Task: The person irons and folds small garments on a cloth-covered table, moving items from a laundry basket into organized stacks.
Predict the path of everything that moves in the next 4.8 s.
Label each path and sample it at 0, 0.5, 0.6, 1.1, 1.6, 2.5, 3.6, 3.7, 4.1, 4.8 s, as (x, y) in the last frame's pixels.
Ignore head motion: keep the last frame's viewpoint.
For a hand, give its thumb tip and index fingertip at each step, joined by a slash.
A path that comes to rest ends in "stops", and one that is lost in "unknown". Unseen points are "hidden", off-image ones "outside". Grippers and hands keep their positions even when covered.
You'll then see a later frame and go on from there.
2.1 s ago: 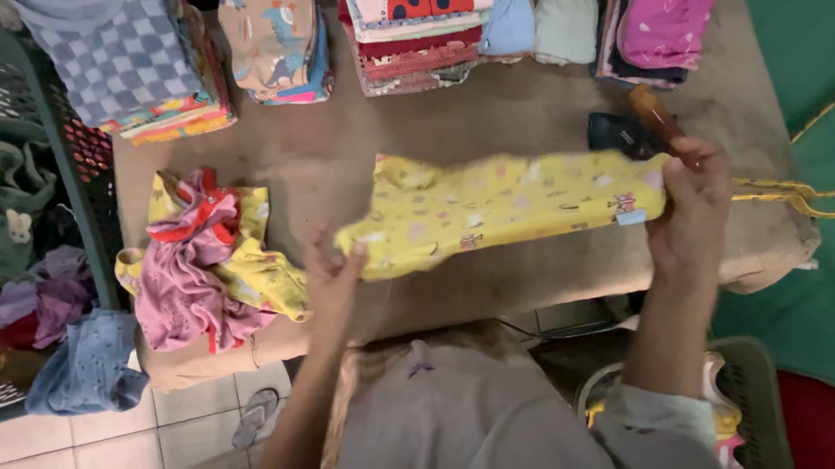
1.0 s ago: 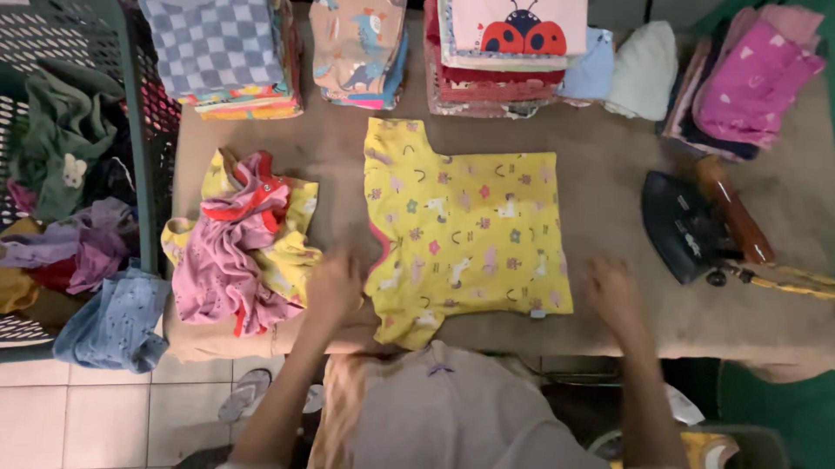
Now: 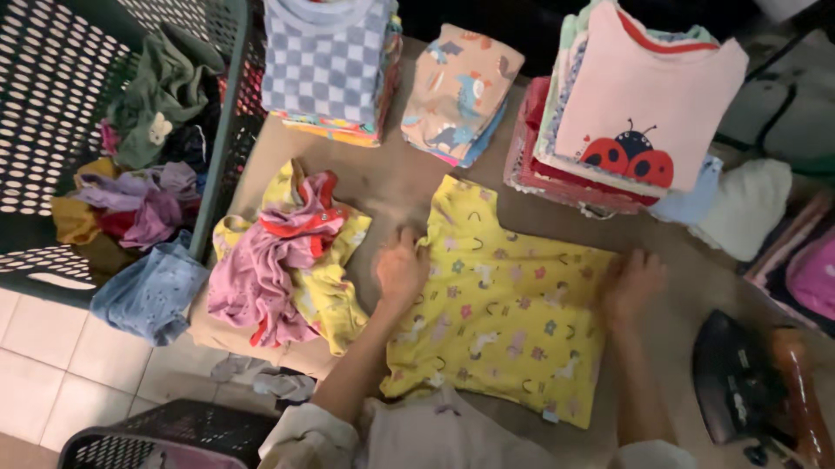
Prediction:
yellow unicorn-print shirt: (498, 313) (498, 311) (501, 312) (503, 325) (503, 335) (494, 337) (496, 322) (498, 303) stops
black iron with wooden handle: (750, 384) (750, 384) (750, 384) (750, 384) (746, 386) (468, 305) (726, 409) stops
left hand: (424, 248)/(414, 238) (404, 283)/(399, 264) (387, 344)/(395, 310) (388, 406)/(406, 390) (408, 323)/(398, 310) (326, 349)/(320, 335) (395, 385)/(397, 372) (398, 324)/(393, 321) (407, 314)/(398, 297) (440, 199)/(427, 186)
right hand: (614, 264)/(628, 262) (589, 323)/(607, 300) (578, 373)/(582, 353) (576, 443)/(573, 425) (767, 395)/(795, 385) (495, 307)/(497, 296) (570, 430)/(581, 414) (566, 415)/(571, 400) (587, 356)/(601, 349) (590, 280)/(605, 256)

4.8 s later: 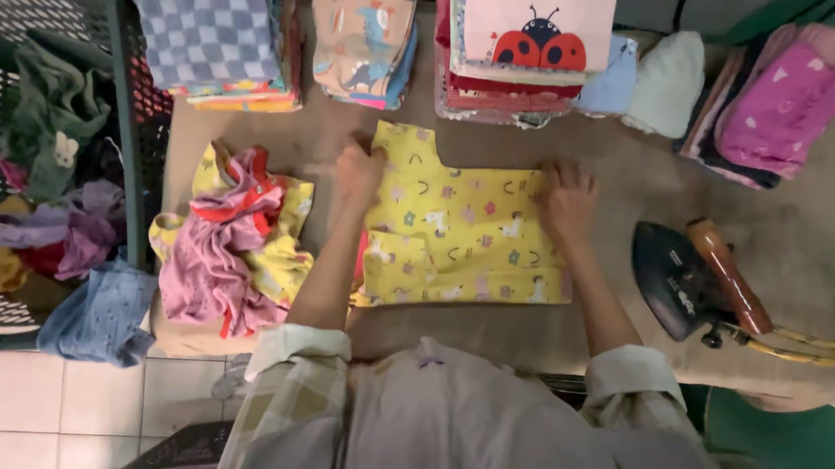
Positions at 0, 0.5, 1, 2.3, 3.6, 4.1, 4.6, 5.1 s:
yellow unicorn-print shirt: (459, 234) (461, 247) (460, 260) (397, 262) (463, 237) (464, 233) (478, 256) (466, 247)
left hand: (380, 148)/(365, 138) (356, 234)/(368, 229) (409, 243)/(398, 211) (416, 223)/(405, 204) (417, 225)/(402, 219) (454, 171)/(454, 168) (485, 207)/(474, 164) (437, 251)/(421, 213)
right hand: (542, 194)/(549, 166) (565, 253)/(558, 235) (560, 234)/(588, 224) (422, 295)/(453, 285) (496, 282)/(505, 279) (532, 209)/(536, 211) (496, 224)/(528, 189) (701, 291)/(721, 266)

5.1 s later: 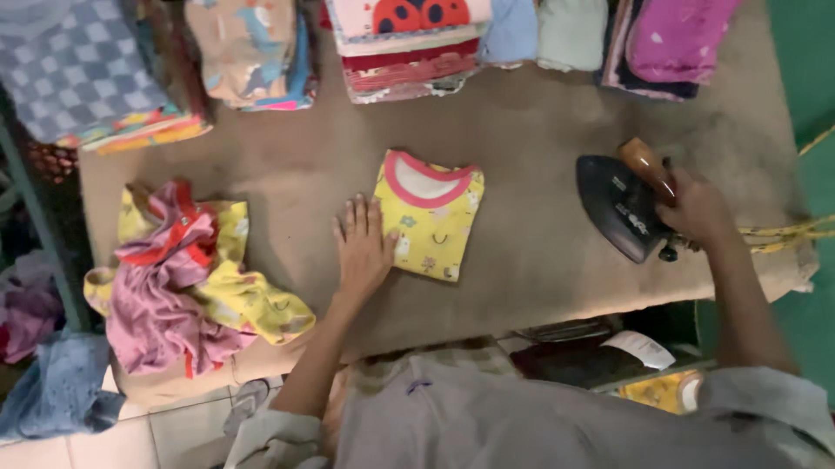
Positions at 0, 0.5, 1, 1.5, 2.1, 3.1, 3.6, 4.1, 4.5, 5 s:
yellow unicorn-print shirt: (428, 215) (428, 215) (428, 215) (428, 215) (424, 226) (73, 64) (93, 90) stops
yellow unicorn-print shirt: (237, 284) (237, 284) (237, 284) (237, 284) (237, 284) (237, 284) (237, 284) (257, 291) (430, 230) (477, 217)
black iron with wooden handle: (633, 202) (405, 249) (447, 199) (588, 193) (619, 192) (619, 192) (619, 192) (603, 195) (638, 196) (676, 209)
pink garment with red trim: (163, 284) (163, 284) (163, 284) (163, 284) (163, 284) (163, 284) (171, 291) (168, 290) (185, 286) (185, 286)
left hand: (393, 231)/(367, 198) (279, 245)/(239, 224) (278, 270)/(245, 252) (359, 242)/(347, 227) (388, 217)/(383, 212) (6, 92)/(17, 94) (148, 224)/(124, 205) (235, 278)/(228, 259) (482, 321)/(484, 289) (359, 233)/(334, 232)
right hand: (654, 201)/(666, 173) (423, 247)/(414, 237) (474, 190)/(473, 178) (607, 196)/(626, 172) (450, 241)/(471, 233) (127, 66)/(106, 26) (309, 150)/(299, 124) (613, 177)/(621, 157) (662, 178)/(672, 152) (585, 180)/(594, 173)

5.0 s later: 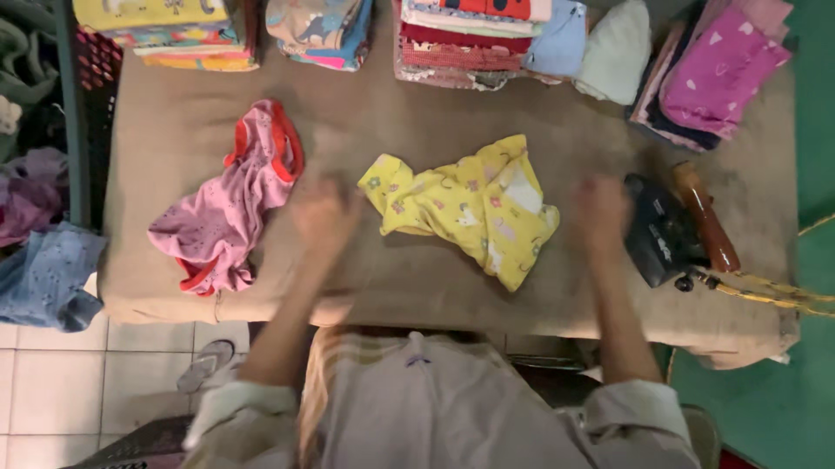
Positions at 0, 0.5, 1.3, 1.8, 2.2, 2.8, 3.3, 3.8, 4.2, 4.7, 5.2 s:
yellow unicorn-print shirt: (470, 206) (465, 164) (433, 219) (347, 223) (350, 247) (400, 216) (402, 213) (414, 218) (409, 209) (403, 205) (399, 207)
left hand: (356, 198)/(332, 193) (324, 214)/(325, 189) (366, 264)/(360, 249) (58, 185)/(32, 133) (43, 46)/(70, 39) (292, 265)/(301, 250) (313, 230)/(299, 223) (348, 136)/(333, 127) (318, 107)/(310, 105) (367, 175)/(349, 138) (374, 262)/(368, 224)
right hand: (576, 186)/(585, 182) (597, 188)/(596, 183) (483, 176)/(494, 172) (550, 278)/(569, 208) (549, 217)/(564, 187) (507, 281)/(514, 262) (464, 276)/(472, 248) (492, 157)/(497, 154) (502, 133)/(509, 130) (435, 193)/(442, 157) (555, 250)/(581, 216)

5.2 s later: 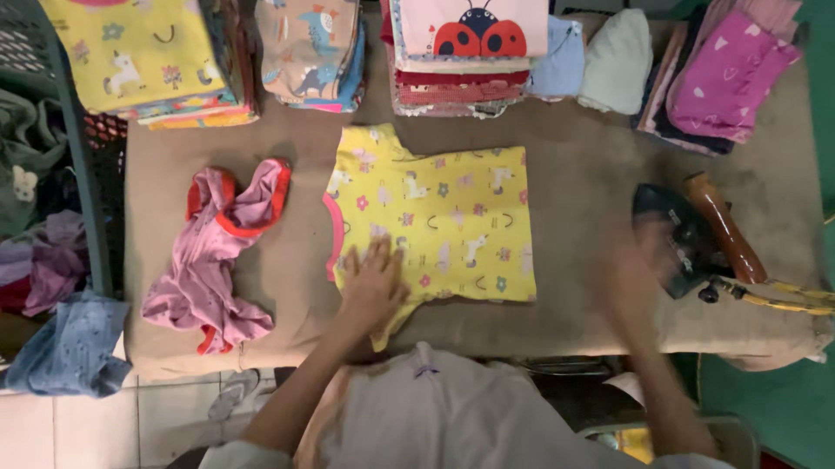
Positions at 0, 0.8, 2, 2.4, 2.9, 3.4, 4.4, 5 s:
yellow unicorn-print shirt: (434, 228) (434, 228) (434, 228) (424, 229) (430, 204) (421, 219) (424, 231) (417, 249)
black iron with wooden handle: (691, 237) (466, 261) (632, 254) (647, 249) stops
left hand: (406, 286)/(397, 248) (333, 329)/(306, 308) (319, 284)/(303, 265) (350, 338)/(351, 319) (353, 248)/(340, 220) (340, 280)/(323, 272) (354, 155)/(337, 148) (336, 223)/(321, 203)
right hand: (589, 261)/(616, 225) (485, 252)/(484, 241) (661, 244)/(676, 234) (521, 301)/(517, 285) (516, 227)/(528, 214) (502, 261)/(520, 267) (485, 182)/(489, 159) (477, 238)/(487, 205)

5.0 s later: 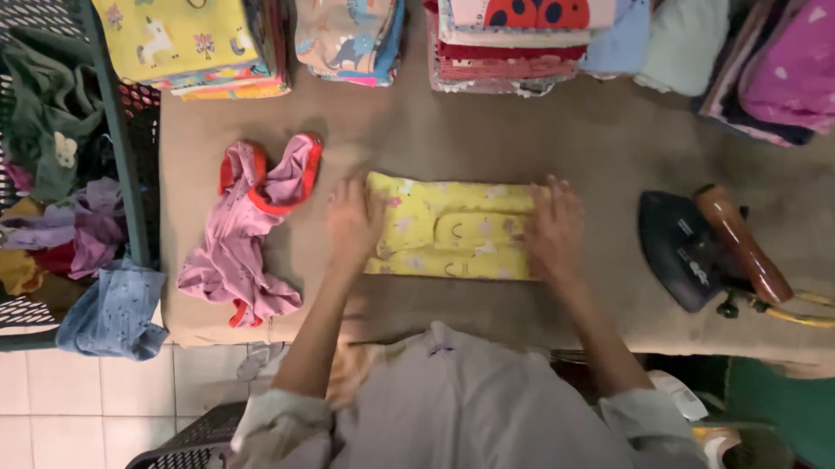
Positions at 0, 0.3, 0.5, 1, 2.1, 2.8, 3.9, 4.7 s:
yellow unicorn-print shirt: (453, 229) (462, 232) (443, 230) (412, 226) (502, 183) (473, 214) (473, 214) (487, 223)
black iron with wooden handle: (701, 248) (701, 248) (701, 248) (701, 248) (701, 248) (694, 241) (554, 226) (680, 262)
left hand: (376, 198)/(362, 176) (386, 197)/(368, 171) (484, 235)/(480, 200) (341, 202)/(382, 183) (423, 194)/(431, 176) (397, 219)/(389, 215) (332, 247)/(330, 242) (442, 208)/(435, 196)
right hand: (521, 223)/(536, 190) (543, 217)/(566, 195) (529, 224)/(553, 219) (441, 224)/(448, 206) (509, 266)/(512, 248) (725, 240)/(742, 217) (588, 218)/(597, 199) (521, 257)/(559, 251)

